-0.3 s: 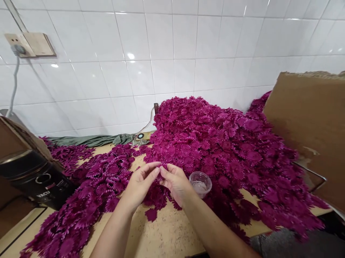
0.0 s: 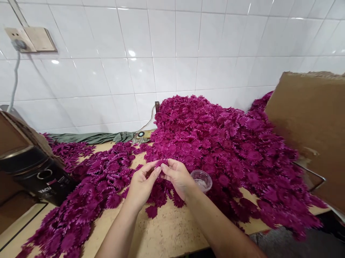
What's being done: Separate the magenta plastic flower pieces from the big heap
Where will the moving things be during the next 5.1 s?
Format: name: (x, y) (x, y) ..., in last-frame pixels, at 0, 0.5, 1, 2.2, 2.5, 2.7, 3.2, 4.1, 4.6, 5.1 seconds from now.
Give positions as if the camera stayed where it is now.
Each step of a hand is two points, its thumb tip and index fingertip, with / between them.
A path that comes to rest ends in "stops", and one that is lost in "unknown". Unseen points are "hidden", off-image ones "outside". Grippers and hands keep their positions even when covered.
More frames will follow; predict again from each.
left hand: (163, 167)/(161, 161) (165, 162)/(163, 163) (157, 165)/(156, 166) (198, 174)/(200, 176) (204, 182)/(207, 187) (204, 185)/(208, 189) (185, 159)/(185, 159) (168, 166)/(164, 168) (162, 166)/(156, 168) (158, 166)/(156, 165)
right hand: (158, 165)/(159, 166) (161, 155)/(165, 167) (162, 150)/(165, 168) (206, 169)/(206, 165) (215, 174)/(214, 170) (216, 177)/(214, 173) (220, 176)/(219, 170) (229, 184)/(225, 160) (222, 155)/(215, 151) (185, 125)/(184, 118)

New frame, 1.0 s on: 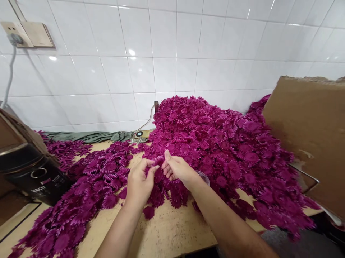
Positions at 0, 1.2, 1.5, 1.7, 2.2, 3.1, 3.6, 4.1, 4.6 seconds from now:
left hand: (155, 165)/(155, 166) (196, 175)/(198, 177) (202, 183)/(205, 188) (202, 186)/(206, 190) (183, 160)/(184, 160) (167, 166)/(162, 168) (160, 166)/(155, 168) (156, 166)/(154, 166) (147, 164)/(146, 174)
right hand: (161, 150)/(164, 168) (204, 170)/(204, 166) (213, 175)/(212, 171) (214, 178)/(212, 174) (217, 177)/(217, 171) (226, 185)/(223, 162) (220, 156)/(213, 152) (184, 126)/(183, 119) (173, 124)/(172, 114)

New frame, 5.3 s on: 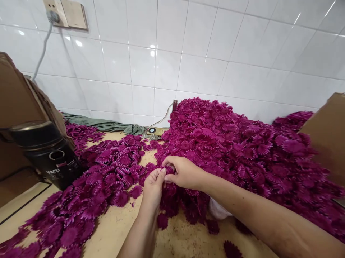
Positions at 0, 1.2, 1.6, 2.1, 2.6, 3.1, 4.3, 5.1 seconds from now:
stack of magenta flower pieces: (168, 171) (162, 172) (171, 169) (169, 169) (158, 168) (169, 166) (167, 170) (172, 169)
left hand: (168, 168)/(166, 177) (164, 167)/(164, 174) (169, 169)/(172, 169) (169, 168)/(171, 169) (161, 166)/(158, 167) (170, 169)/(166, 168) (169, 169)/(166, 169) (173, 171)/(168, 169)
right hand: (167, 176)/(162, 168) (165, 168)/(166, 165) (168, 172)/(166, 168) (171, 163)/(168, 167) (196, 134)/(192, 133) (168, 170)/(170, 169) (172, 162)/(169, 165) (171, 173)/(167, 168)

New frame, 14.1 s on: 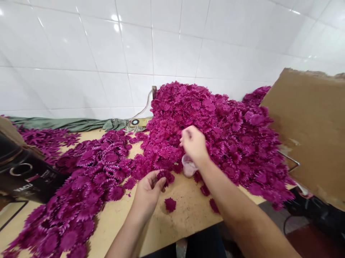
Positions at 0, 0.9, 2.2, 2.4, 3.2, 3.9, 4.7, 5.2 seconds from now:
stack of magenta flower pieces: (164, 177) (164, 158) hidden hidden hidden hidden hidden hidden
small bunch of magenta flower pieces: hidden hidden hidden hidden hidden (167, 138) (178, 149) (176, 146)
left hand: (169, 177)/(167, 177) (171, 161)/(165, 168) (168, 139)/(164, 140) (166, 137)/(161, 130) (176, 133)/(175, 133) (170, 133)/(169, 140) (181, 144)/(174, 154) (181, 149)/(179, 151)
right hand: (184, 133)/(179, 136) (163, 154)/(163, 157) (183, 135)/(184, 132) (188, 136)/(189, 129) (186, 124)/(189, 127) (175, 166)/(179, 148) (178, 156)/(180, 150) (180, 134)/(182, 137)

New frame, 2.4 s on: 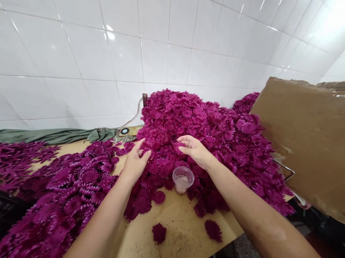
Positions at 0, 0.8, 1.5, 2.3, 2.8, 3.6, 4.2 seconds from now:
small bunch of magenta flower pieces: hidden hidden (155, 150) (167, 163) (165, 159) (161, 163) (159, 161)
left hand: (153, 150)/(149, 141) (164, 145)/(164, 144) (159, 145)/(158, 153) (170, 158)/(163, 170) (170, 165)/(168, 166) (165, 163)/(162, 167) (160, 158)/(157, 169)
right hand: (177, 148)/(179, 141) (175, 135)/(179, 138) (164, 184)/(169, 161) (167, 172)/(169, 164) (170, 146)/(172, 149) (163, 167)/(159, 163) (159, 164)/(155, 161)

